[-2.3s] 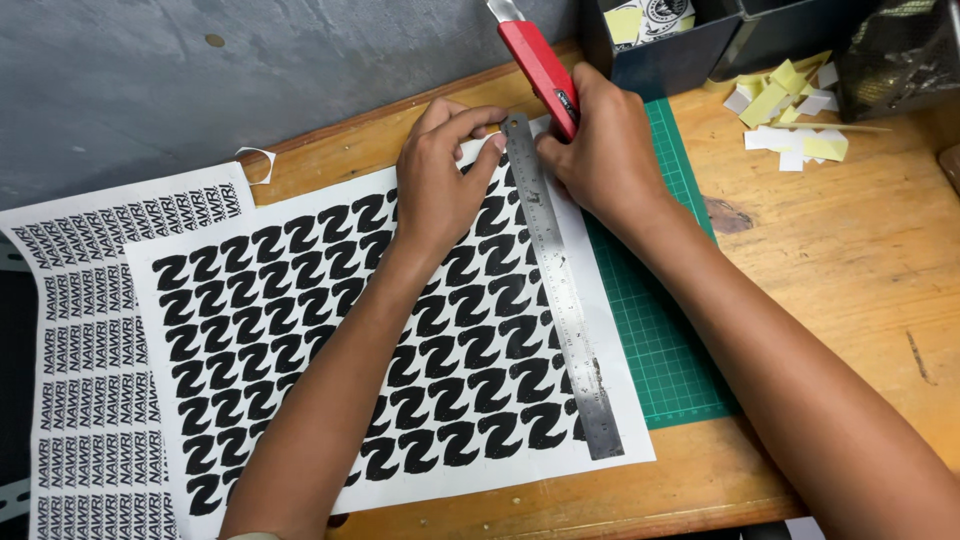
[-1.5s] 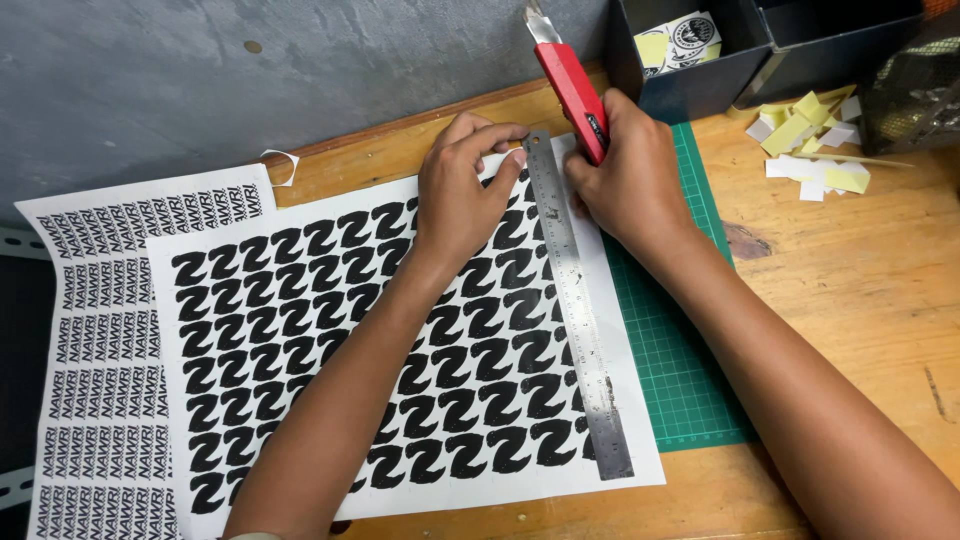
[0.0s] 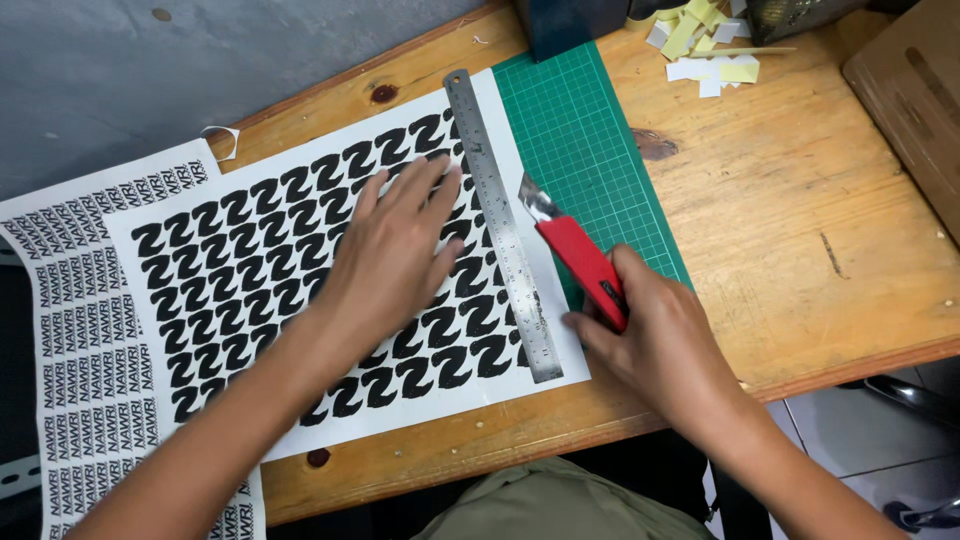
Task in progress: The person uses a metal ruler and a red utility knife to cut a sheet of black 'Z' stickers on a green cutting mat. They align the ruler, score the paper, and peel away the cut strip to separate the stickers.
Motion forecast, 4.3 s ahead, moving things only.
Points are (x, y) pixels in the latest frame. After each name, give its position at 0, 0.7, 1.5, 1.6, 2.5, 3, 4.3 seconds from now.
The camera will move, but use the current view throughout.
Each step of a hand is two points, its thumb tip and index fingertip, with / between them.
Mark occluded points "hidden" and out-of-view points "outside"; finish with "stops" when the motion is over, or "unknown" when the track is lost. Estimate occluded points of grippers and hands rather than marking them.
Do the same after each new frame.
red utility knife: (578, 255) (592, 354) (604, 367) (605, 370) (614, 372) (628, 366) (639, 349)
left hand: (452, 244)/(455, 178) (529, 369)/(478, 244) (527, 366)/(480, 244) (527, 362)/(481, 245) (532, 362)/(484, 244) (527, 360)/(490, 246) (502, 260)/(447, 151)
right hand: (583, 326)/(606, 303) (564, 376)/(581, 357) (580, 378)/(585, 364) (587, 379)/(580, 360) (588, 371)/(590, 358) (590, 362)/(587, 349) (583, 372)/(599, 345)

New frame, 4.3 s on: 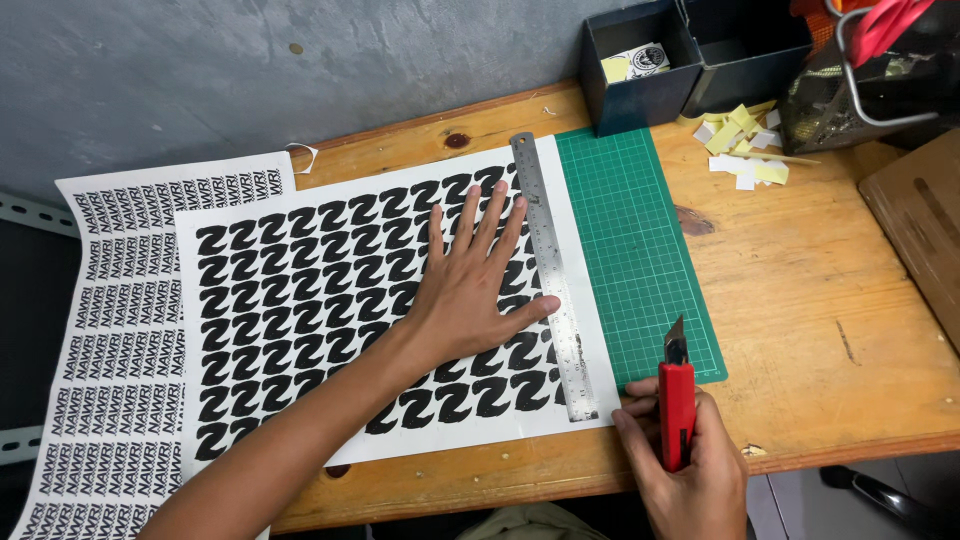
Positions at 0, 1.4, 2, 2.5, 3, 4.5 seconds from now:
red utility knife: (677, 402) (564, 163) (538, 156) (537, 171) (556, 182) (539, 166)
left hand: (559, 302)/(522, 199) (557, 277)/(529, 183) stops
right hand: (621, 417)/(639, 393) (573, 187)/(576, 144) (536, 180)/(542, 139) (542, 197)/(541, 159) (565, 201)/(569, 168) (550, 201)/(544, 155)

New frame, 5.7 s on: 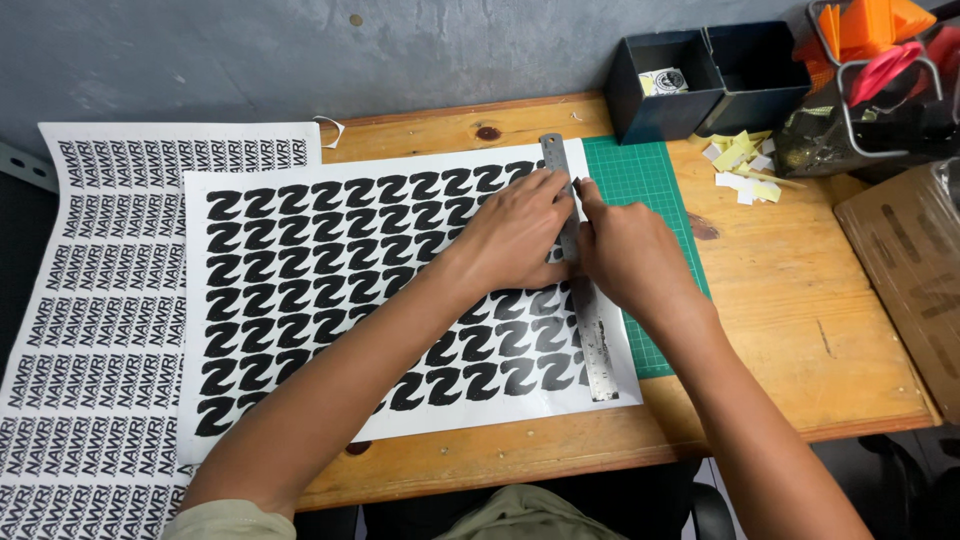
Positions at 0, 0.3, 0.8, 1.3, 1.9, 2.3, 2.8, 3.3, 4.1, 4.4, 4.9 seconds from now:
red utility knife: (579, 189) (582, 208) (585, 225) (591, 262) (594, 293) (596, 293) (598, 317) (608, 362) (616, 404) (616, 419) (623, 445)
left hand: (572, 268)/(561, 214) (571, 274)/(564, 216) (582, 296)/(577, 216) (591, 311)/(574, 223) (600, 330)/(575, 225) (592, 325)/(570, 264) (593, 343)/(571, 265) (603, 353)/(579, 252) (608, 385)/(580, 246) stops
right hand: (590, 225)/(584, 189) (599, 250)/(589, 209) (598, 261)/(591, 218) (601, 309)/(600, 260) (608, 336)/(603, 284) (607, 334)/(604, 284) (614, 365)/(609, 311) (623, 421)/(622, 351) (623, 467)/(630, 393) (625, 483)/(631, 410) (633, 512)/(637, 437)

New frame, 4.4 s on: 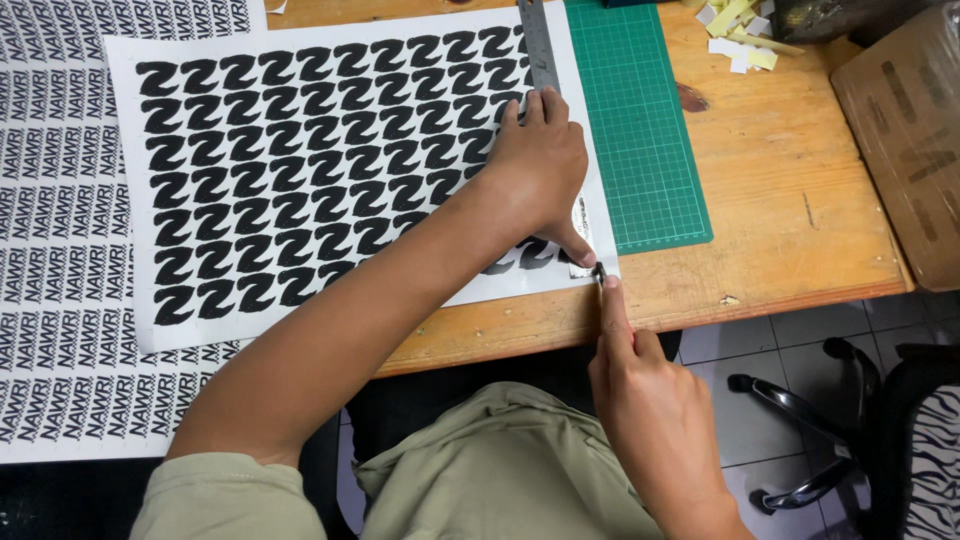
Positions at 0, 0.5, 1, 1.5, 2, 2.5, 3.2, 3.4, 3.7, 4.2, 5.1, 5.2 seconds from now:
red utility knife: (600, 276) (606, 304) (677, 98) (705, 80) stops
left hand: (592, 271)/(566, 124) (592, 273)/(564, 125) (600, 158)/(565, 92) (554, 42)/outside (549, 49)/outside (552, 46)/outside (543, 56)/(539, 3) (542, 55)/(539, 4) (541, 60)/(537, 12) (541, 65)/outside (586, 195)/(550, 23) (585, 194)/(547, 22)
right hand: (608, 355)/(616, 282) (615, 382)/(621, 310) (694, 165)/(684, 104) (596, 20)/outside (568, 11)/outside (564, 6)/outside (554, 13)/outside (557, 5)/(562, 10) (555, 6)/(562, 11) (563, 72)/(578, 91) (588, 184)/(618, 204) (584, 186)/(618, 206)

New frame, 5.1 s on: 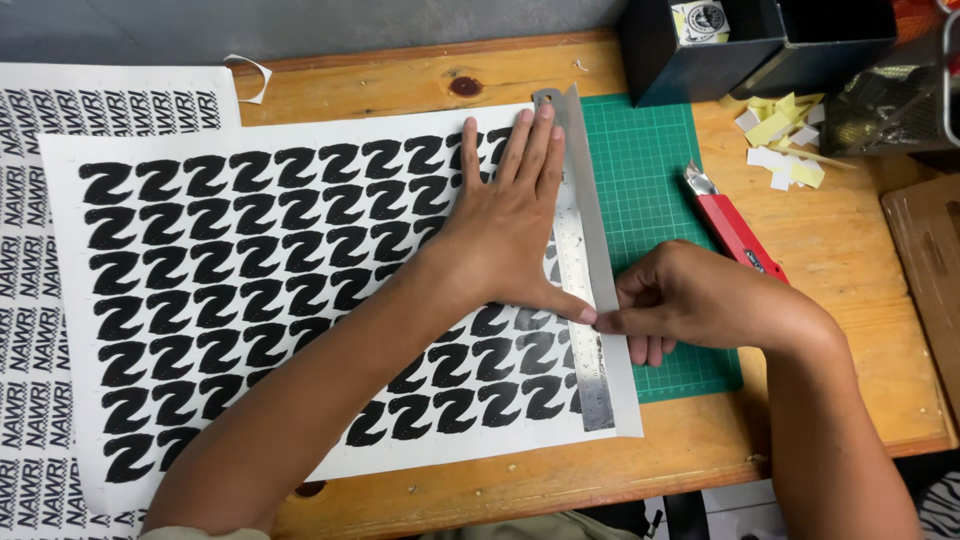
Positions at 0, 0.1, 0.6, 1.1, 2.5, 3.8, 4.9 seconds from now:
metal ruler: (571, 261) (570, 256) (575, 261) (573, 265) (576, 267) (570, 260) (593, 223)
white paper strip: (600, 261) (597, 255) (589, 255) (584, 261) (609, 241) (644, 296) (644, 296)
left hand: (596, 325)/(562, 128) (595, 322)/(559, 124) (598, 321)/(562, 167) (591, 357)/(564, 168) (619, 341)/(576, 174) (555, 287)/(572, 133) (536, 221)/(534, 160)
right hand: (600, 326)/(635, 356) (596, 326)/(634, 355) (600, 338)/(604, 347) (614, 381)/(656, 412) (674, 348)/(665, 363) (572, 381)/(600, 313) (649, 331)/(681, 268)

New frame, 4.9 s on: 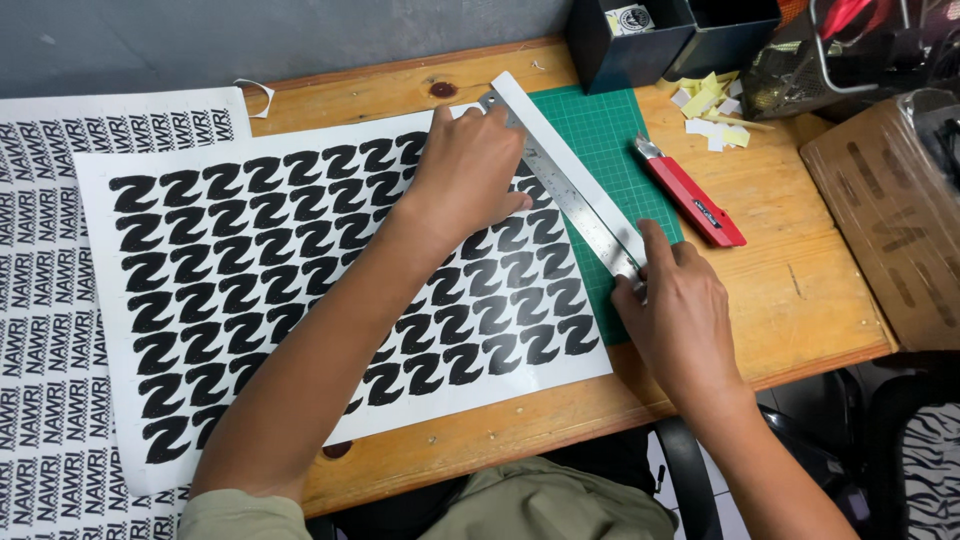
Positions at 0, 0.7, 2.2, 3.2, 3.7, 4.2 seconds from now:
metal ruler: (567, 195) (588, 161) (547, 95) stops
sheet of black Z stickers: (345, 288) (345, 288) (362, 270) stops
left hand: (519, 200)/(511, 148) (517, 149)/(527, 97) (528, 99)/(528, 84) (513, 88)/(511, 94) (517, 88)/(514, 91) (513, 95)/(524, 76)
right hand: (627, 283)/(645, 225) (637, 255)/(650, 202) (564, 126)/(560, 146) (557, 148)/(548, 155) (555, 145)/(551, 158) (554, 140)/(558, 170)

